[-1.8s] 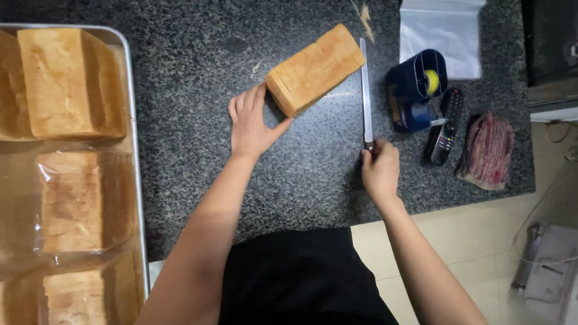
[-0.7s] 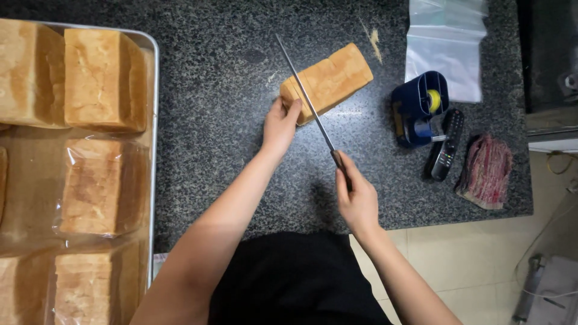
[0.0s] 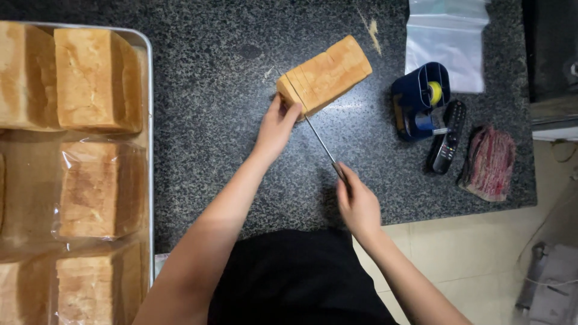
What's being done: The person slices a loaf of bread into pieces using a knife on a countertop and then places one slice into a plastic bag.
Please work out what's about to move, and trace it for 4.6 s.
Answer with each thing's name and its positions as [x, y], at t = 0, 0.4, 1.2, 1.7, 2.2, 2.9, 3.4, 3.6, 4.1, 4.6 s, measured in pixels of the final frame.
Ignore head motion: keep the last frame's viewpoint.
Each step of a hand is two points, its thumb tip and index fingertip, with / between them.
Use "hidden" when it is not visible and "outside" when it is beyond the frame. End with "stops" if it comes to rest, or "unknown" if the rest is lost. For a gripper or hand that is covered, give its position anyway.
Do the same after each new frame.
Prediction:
long bread knife with wooden handle: [316, 135] [303, 121] [309, 128] [297, 107] [320, 148] [323, 151] [305, 119] [324, 151] [300, 108] [300, 111]
left hand: [299, 104]/[289, 89] [301, 128]/[274, 91] stops
right hand: [339, 182]/[341, 164] [327, 166]/[327, 151] [333, 177]/[333, 163] [320, 155]/[321, 139] [339, 193]/[340, 174] [342, 195]/[341, 177] [328, 169]/[327, 151] [343, 193]/[343, 178] [325, 159]/[325, 144] [323, 160]/[324, 144]

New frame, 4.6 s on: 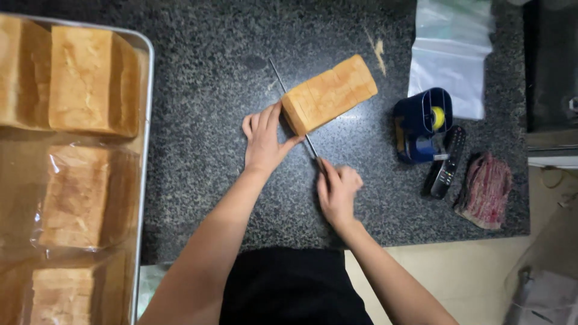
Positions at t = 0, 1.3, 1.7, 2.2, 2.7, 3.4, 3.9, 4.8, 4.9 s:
long bread knife with wooden handle: [301, 125] [323, 168] [295, 114] [311, 148] [315, 153] [310, 149] [298, 126] [300, 106] [323, 101]
right hand: [321, 177]/[323, 161] [338, 212]/[341, 196] [316, 167]/[318, 151] [329, 194]/[332, 179] [333, 201]/[336, 186] [330, 199]/[332, 183] [314, 174]/[317, 158] [323, 167]/[327, 150] [337, 168]/[343, 152]

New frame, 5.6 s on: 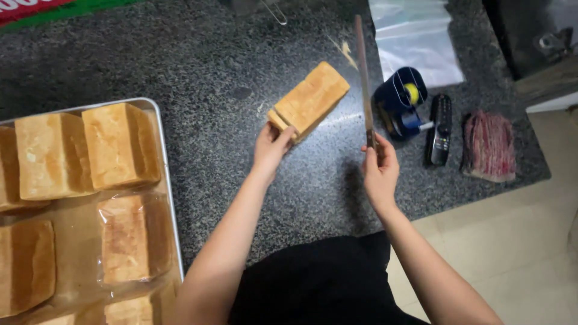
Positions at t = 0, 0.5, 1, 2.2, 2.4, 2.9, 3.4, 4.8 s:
long bread knife with wooden handle: [367, 101] [304, 132] [313, 150] [297, 134] [300, 137] [302, 138] [319, 158] [309, 147]
left hand: [291, 129]/[284, 118] [286, 131]/[277, 116] [287, 131]/[274, 116] [296, 145]/[269, 116] stops
right hand: [369, 150]/[373, 135] [337, 180]/[337, 163] [342, 191]/[341, 174] [321, 169]/[319, 154] [323, 171]/[321, 156] [326, 177]/[322, 159] [343, 192]/[341, 175] [334, 186]/[330, 167]

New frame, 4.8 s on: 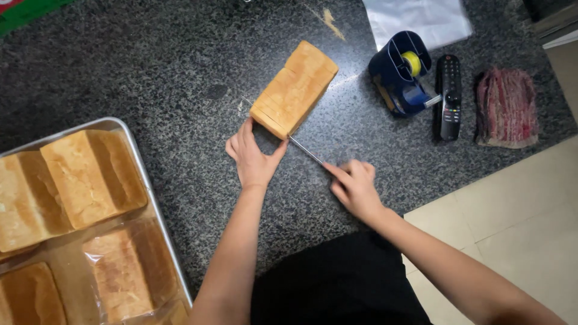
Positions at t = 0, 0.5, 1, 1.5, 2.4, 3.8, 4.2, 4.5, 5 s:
golden loaf of bread: [294, 90] [294, 90] [294, 90] [294, 90] [294, 90] [248, 146] [162, 180] [131, 194] [130, 191]
long bread knife with wooden handle: [300, 146] [283, 133] [317, 160] [293, 141] [286, 114] [315, 64] [301, 153] [297, 203] [278, 170]
left hand: [286, 141]/[249, 117] [287, 143]/[250, 117] [287, 143]/[249, 117] [286, 144]/[249, 117] [290, 145]/[255, 118] [215, 162]/[242, 142] [172, 186]/[189, 166] [147, 195]/[165, 171] [147, 192]/[161, 170]
right hand: [333, 185]/[325, 166] [316, 171]/[308, 152] [350, 195]/[342, 177] [326, 178]/[318, 161] [327, 164]/[327, 138] [324, 133]/[314, 120] [334, 170]/[334, 165] [338, 200]/[327, 195] [317, 178]/[303, 170]

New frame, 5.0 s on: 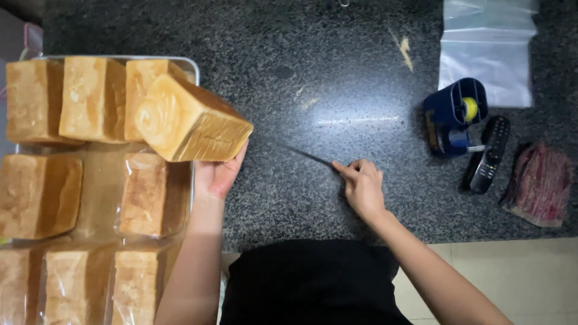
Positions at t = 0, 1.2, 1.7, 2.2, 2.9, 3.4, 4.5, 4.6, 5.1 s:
golden loaf of bread: [192, 121] [202, 120] [206, 131] [229, 128] [268, 128] [338, 129] [353, 138] [350, 138] [379, 138]
long bread knife with wooden handle: [312, 157] [292, 151] [275, 109] [385, 87] [416, 107] outside [436, 138] [436, 139] [441, 142]
left hand: [198, 131]/[215, 118] [204, 131]/[222, 119] [208, 141]/[227, 129] [231, 137]/[251, 127] [271, 140]/[287, 130] [332, 139]/[351, 139] [337, 142]/[356, 144] [332, 139]/[352, 139] [332, 143]/[329, 124]
right hand: [344, 176]/[334, 165] [322, 175]/[309, 161] [295, 138]/[284, 122] [383, 119]/[383, 105] [406, 145]/[410, 129] [536, 190]/[548, 184] [414, 186]/[419, 173] [414, 181]/[425, 167] [435, 145]/[399, 130]

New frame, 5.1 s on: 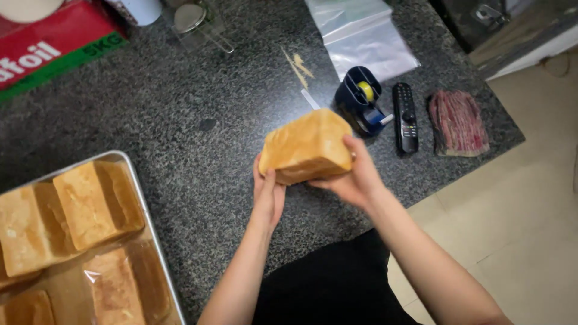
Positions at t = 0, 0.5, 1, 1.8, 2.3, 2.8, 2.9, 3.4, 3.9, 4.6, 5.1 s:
golden loaf of bread: [306, 147] [296, 159] [290, 160] [289, 154] [292, 152] [279, 132] [275, 131] [230, 152] [218, 176] [177, 176] [198, 182]
long bread knife with wooden handle: [332, 135] [332, 135] [332, 135] [332, 135] [332, 135] [332, 135] [332, 135] [332, 135] [339, 138] [309, 181] [313, 113]
left hand: [270, 168]/[263, 151] [264, 174]/[250, 155] [246, 166]/[245, 152] [247, 153]/[253, 147] [242, 159]/[241, 154] [241, 147]/[257, 137] [243, 145]/[261, 137] [220, 159]/[234, 148] [213, 187]/[225, 177] [181, 186]/[197, 173] [196, 191]/[210, 179]
right hand: [347, 136]/[319, 134] [325, 151]/[315, 147] [326, 139]/[320, 133] [326, 140]/[327, 131] [340, 136]/[330, 132] [312, 125]/[299, 112] [297, 126]/[291, 106] [287, 130]/[269, 131] [356, 155]/[358, 147] [332, 187]/[320, 183] [330, 123]/[325, 114]

